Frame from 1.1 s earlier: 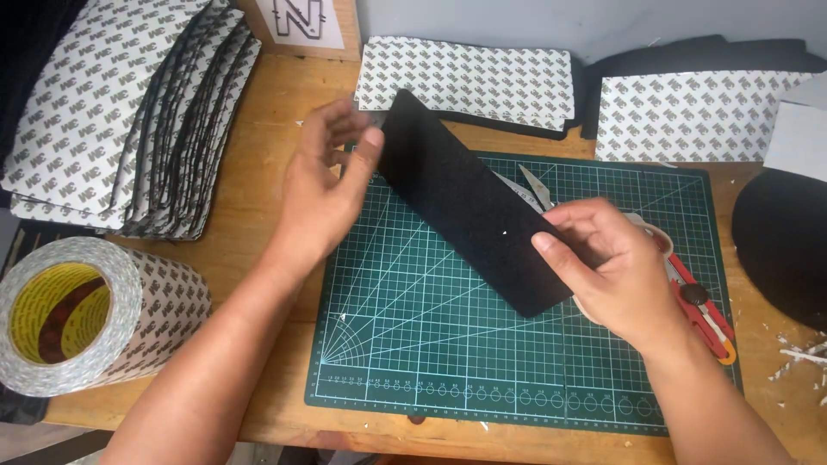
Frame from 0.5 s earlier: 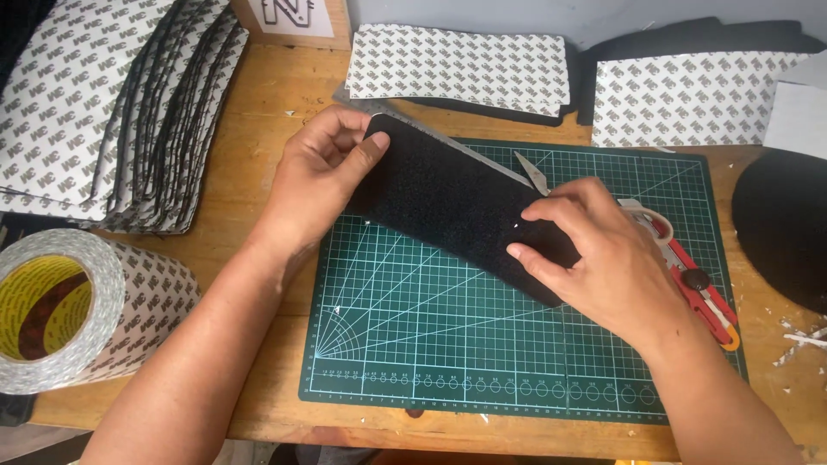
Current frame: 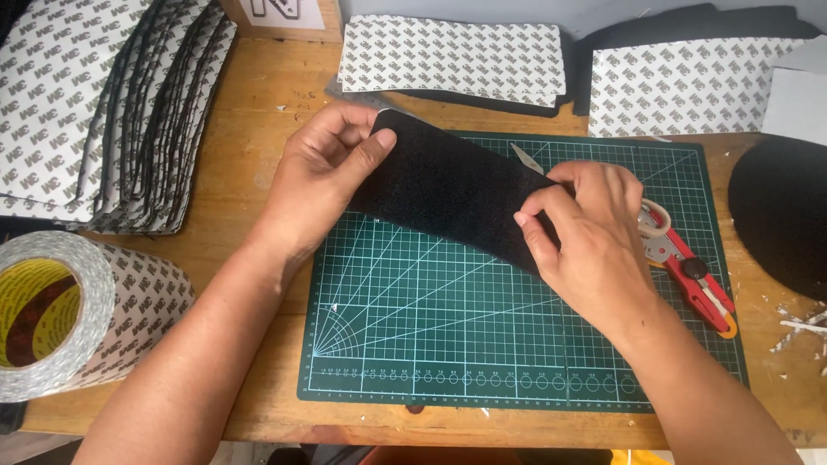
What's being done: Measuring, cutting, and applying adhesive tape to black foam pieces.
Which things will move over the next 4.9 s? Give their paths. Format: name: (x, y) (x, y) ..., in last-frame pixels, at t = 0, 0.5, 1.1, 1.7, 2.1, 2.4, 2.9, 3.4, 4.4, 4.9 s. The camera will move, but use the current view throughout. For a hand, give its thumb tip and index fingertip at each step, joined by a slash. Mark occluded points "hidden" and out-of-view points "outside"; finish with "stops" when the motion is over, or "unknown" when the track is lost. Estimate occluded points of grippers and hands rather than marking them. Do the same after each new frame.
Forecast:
black foam piece with white printed tape backing: (459, 194) (469, 189) (500, 234) (495, 225) (479, 196) (435, 251) (457, 271) (457, 271) (438, 257) (456, 273)
beige-handled scissors: (538, 169) (538, 169) (538, 169) (538, 169) (538, 169) (538, 169) (572, 205) (530, 173) stops
steel ruler: (488, 161) (488, 161) (488, 161) (488, 161) (488, 161) (488, 161) (495, 166) (452, 144) (442, 141) (442, 141)
red utility knife: (690, 271) (690, 271) (690, 271) (690, 271) (690, 271) (690, 271) (683, 267) (732, 257) (682, 241) (702, 252)
orange plastic scraper: (728, 328) (728, 328) (728, 328) (728, 328) (728, 328) (728, 328) (728, 328) (705, 308) (671, 276) (687, 279)
left hand: (389, 139)/(388, 127) (381, 127)/(383, 118) (435, 183)/(426, 185) (415, 162)/(421, 163) (335, 111)/(383, 117) (292, 72)/(275, 65) (372, 170)/(364, 157) (395, 193)/(391, 186) (494, 358)/(489, 305) (492, 375)/(470, 355)
right hand: (523, 219)/(530, 215) (637, 183)/(688, 99) (434, 269)/(431, 274) (698, 133)/(680, 213) (560, 233)/(570, 202) (465, 385)/(452, 319) (620, 241)/(628, 178) (588, 195)/(594, 139) (676, 302)/(706, 291) (705, 314)/(710, 280)

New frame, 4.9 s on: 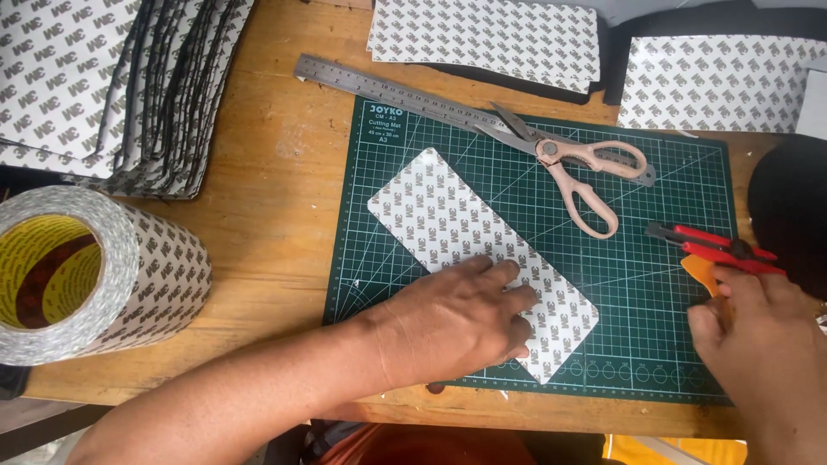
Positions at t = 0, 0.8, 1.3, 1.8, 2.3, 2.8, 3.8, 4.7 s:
orange plastic scraper: (703, 274) (609, 331) (618, 302) (608, 293) (623, 317) (620, 295) (566, 309) (425, 164)
left hand: (516, 358)/(493, 337) (517, 355)/(486, 337) (519, 344)/(489, 334) (487, 327)/(482, 338) (526, 351)/(488, 332) (493, 320)/(491, 338) (517, 424)/(515, 339) (521, 424)/(509, 346)
right hand: (716, 308)/(723, 276) (600, 355)/(587, 296) (591, 320)/(600, 280) (587, 323)/(594, 284) (595, 316)/(604, 285) (592, 318)/(600, 283) (562, 343)/(554, 301) (436, 187)/(433, 163)

